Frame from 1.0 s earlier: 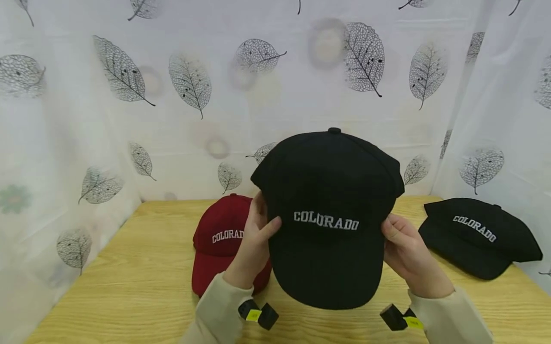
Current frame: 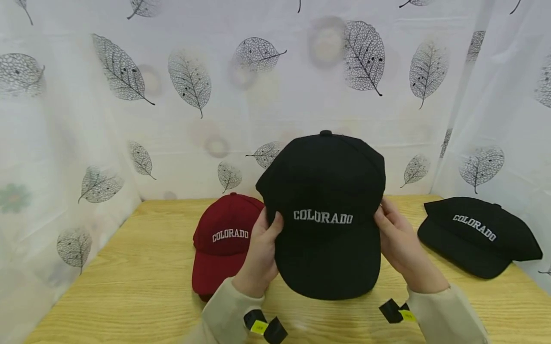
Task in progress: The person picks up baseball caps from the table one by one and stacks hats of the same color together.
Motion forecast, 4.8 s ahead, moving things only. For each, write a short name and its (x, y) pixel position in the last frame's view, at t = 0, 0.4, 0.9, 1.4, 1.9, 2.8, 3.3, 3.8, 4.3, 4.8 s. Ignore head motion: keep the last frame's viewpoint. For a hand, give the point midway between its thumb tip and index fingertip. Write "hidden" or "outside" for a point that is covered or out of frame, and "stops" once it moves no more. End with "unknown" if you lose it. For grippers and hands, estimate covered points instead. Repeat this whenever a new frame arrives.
black Colorado baseball cap: (325, 212) (330, 215) (334, 216) (334, 216) (333, 223) (332, 238) (332, 241) stops
left hand: (282, 201) (287, 214) (302, 224) (304, 226) (310, 234) (311, 247) (309, 249) (307, 249) (308, 252) (311, 256)
right hand: (372, 198) (380, 198) (373, 210) (369, 217) (366, 224) (361, 241) (361, 246) (361, 250) stops

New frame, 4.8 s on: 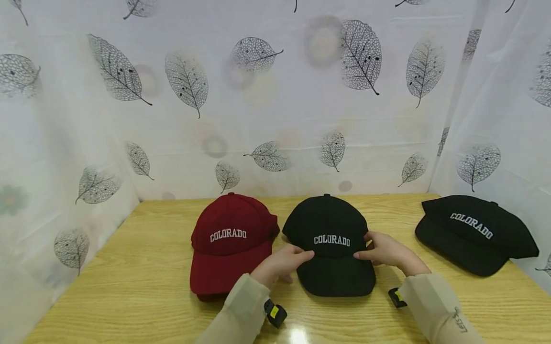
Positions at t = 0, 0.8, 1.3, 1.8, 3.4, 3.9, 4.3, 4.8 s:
black Colorado baseball cap: (474, 233) (474, 233) (474, 233) (474, 233) (474, 233) (465, 226) (458, 220) (450, 214)
right hand: (359, 250) (360, 250) (375, 242) (393, 238) unknown

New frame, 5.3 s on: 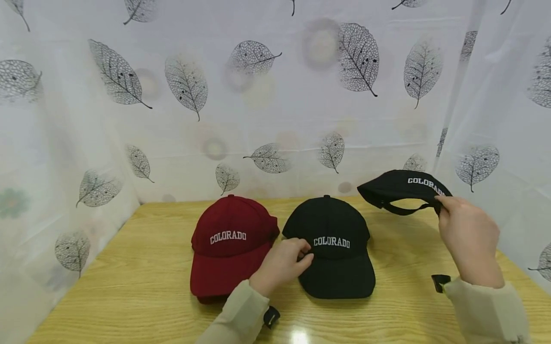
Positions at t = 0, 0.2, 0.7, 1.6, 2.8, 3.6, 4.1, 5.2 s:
black Colorado baseball cap: (412, 191) (392, 183) (350, 186) (325, 203) (330, 241) (329, 247) stops
left hand: (312, 255) (312, 255) (311, 253) (300, 222) (308, 261) (307, 253) (321, 231) (309, 240)
right hand: (442, 201) (432, 199) (395, 206) (351, 226) (348, 278) (344, 267) (347, 229) (353, 230)

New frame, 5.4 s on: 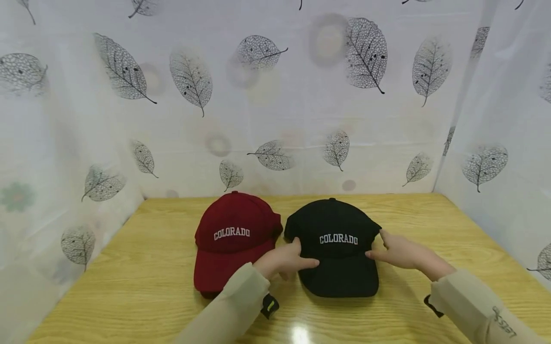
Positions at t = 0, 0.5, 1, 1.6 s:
left hand: (307, 249) (314, 258) (306, 272) (259, 285)
right hand: (372, 242) (368, 268) (367, 270) (354, 285)

